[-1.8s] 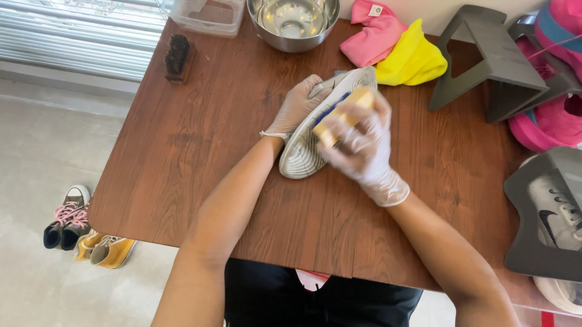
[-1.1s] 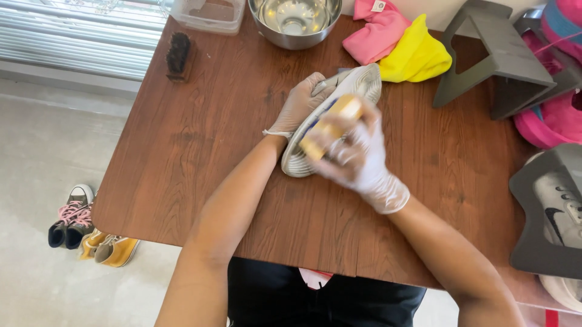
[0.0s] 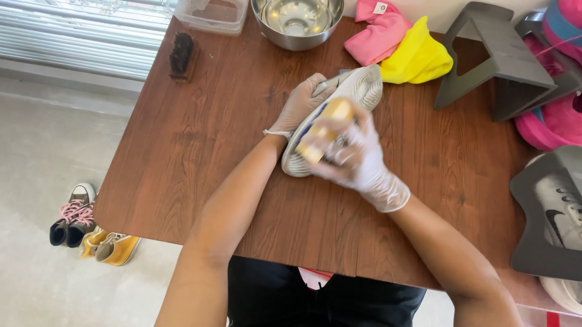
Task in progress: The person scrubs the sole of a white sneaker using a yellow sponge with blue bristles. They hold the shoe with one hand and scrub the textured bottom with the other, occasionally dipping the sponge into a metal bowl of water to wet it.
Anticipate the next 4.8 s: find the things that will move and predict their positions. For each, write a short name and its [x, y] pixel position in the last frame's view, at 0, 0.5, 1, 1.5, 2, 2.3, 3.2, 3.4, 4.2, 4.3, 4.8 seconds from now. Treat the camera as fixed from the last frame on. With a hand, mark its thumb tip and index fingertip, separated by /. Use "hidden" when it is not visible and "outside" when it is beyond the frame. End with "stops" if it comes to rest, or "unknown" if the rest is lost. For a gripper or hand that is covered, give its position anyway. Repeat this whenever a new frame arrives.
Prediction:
yellow brush with blue bristles: [324, 130] [305, 162] [359, 97] [287, 178] [354, 104] [292, 178] [306, 158] [307, 155] [301, 159] [313, 138] [341, 116]
right hand: [303, 162]/[306, 147] [290, 185]/[290, 173] [336, 119]/[350, 91] [276, 204]/[267, 196] [332, 124]/[346, 96] [283, 191]/[282, 176] [292, 183]/[291, 170] [294, 183]/[288, 174] [287, 181]/[286, 176] [296, 166]/[297, 156] [317, 137]/[325, 113]

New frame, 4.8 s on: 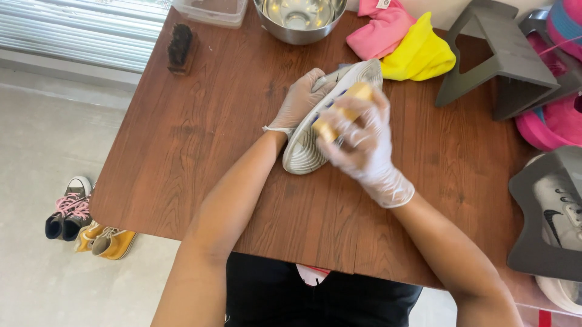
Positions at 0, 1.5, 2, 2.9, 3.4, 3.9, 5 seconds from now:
yellow brush with blue bristles: [342, 112] [347, 113] [312, 145] [322, 132] [319, 137] [359, 94] [339, 124]
right hand: [318, 133]/[327, 109] [317, 139]/[327, 117] [293, 175]/[296, 159] [299, 165]/[305, 144] [296, 158]/[303, 135] [325, 123]/[342, 100] [311, 147]/[326, 125]

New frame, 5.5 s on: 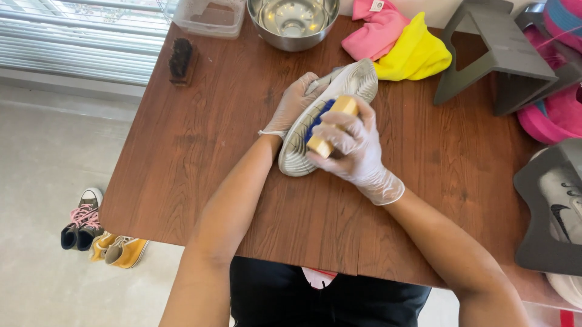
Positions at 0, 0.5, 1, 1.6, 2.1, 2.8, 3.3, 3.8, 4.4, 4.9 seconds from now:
yellow brush with blue bristles: [330, 125] [297, 170] [350, 103] [308, 137] [341, 102] [346, 103] [313, 140] [299, 165] [301, 156] [341, 103]
right hand: [304, 158]/[312, 136] [283, 185]/[285, 171] [324, 128]/[339, 95] [292, 170]/[291, 148] [316, 127]/[324, 89] [324, 123]/[335, 96] [302, 172]/[299, 158] [291, 183]/[290, 170] [289, 180]/[295, 165] [315, 135]/[329, 104]

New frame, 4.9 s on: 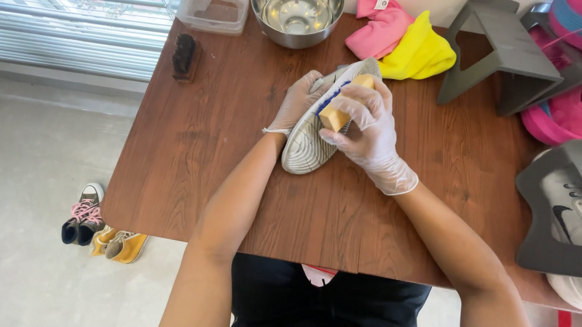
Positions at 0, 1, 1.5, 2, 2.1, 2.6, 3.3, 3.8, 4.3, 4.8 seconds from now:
yellow brush with blue bristles: [345, 102] [313, 145] [358, 97] [311, 142] [326, 127] [310, 143] [306, 151] [334, 108] [342, 97] [289, 173]
left hand: [335, 85]/[329, 87] [333, 85]/[327, 86] [322, 74]/[313, 86] [327, 78]/[315, 89] [329, 78]/[317, 90] [330, 86]/[324, 85] [326, 83]/[317, 93] [326, 89]/[316, 95] [329, 85]/[319, 92] [330, 87]/[325, 84]
right hand: [318, 133]/[333, 102] [297, 173]/[300, 158] [334, 117]/[351, 93] [295, 169]/[301, 149] [305, 163]/[322, 140] [292, 169]/[296, 147] [288, 173]/[301, 156] [309, 139]/[321, 105] [310, 127]/[317, 106] [283, 185]/[280, 172]

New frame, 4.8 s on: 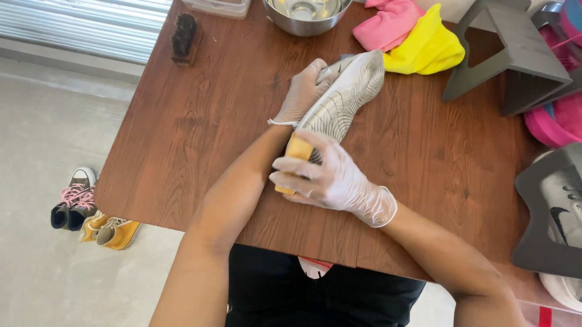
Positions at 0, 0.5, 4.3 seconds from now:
yellow brush with blue bristles: [294, 163] [364, 79] outside
right hand: [287, 175]/[284, 162] [351, 81]/[359, 61] outside

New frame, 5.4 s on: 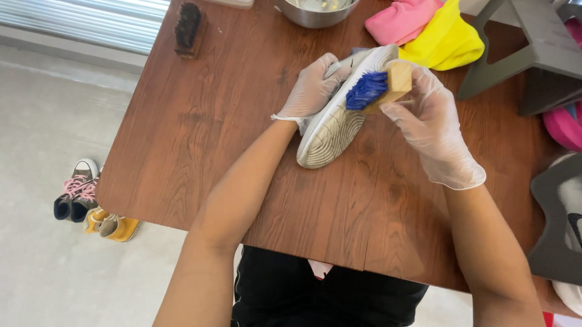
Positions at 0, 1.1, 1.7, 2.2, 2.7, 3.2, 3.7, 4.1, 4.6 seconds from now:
white sneaker: [344, 107] [339, 100] [337, 99] [335, 98] [335, 93] [336, 95] [334, 99] [334, 92] [328, 86]
yellow brush with blue bristles: [380, 87] [361, 95] [361, 89] [362, 88] [332, 120] [350, 107] [384, 78] [309, 147] [453, 48]
left hand: [350, 68]/[336, 79] [344, 64]/[328, 74] [341, 63]/[327, 74] [339, 62]/[325, 73] [336, 60]/[322, 73] [340, 61]/[325, 74] [340, 62]/[324, 74] [336, 59]/[322, 70] [325, 48]/[313, 64]
right hand: [382, 101]/[386, 71] [366, 97]/[362, 84] [355, 102]/[372, 62] [352, 102]/[374, 63] [318, 148]/[343, 111] [339, 128]/[366, 101] [367, 87]/[392, 73] [301, 176]/[315, 150] [440, 57]/[459, 52]

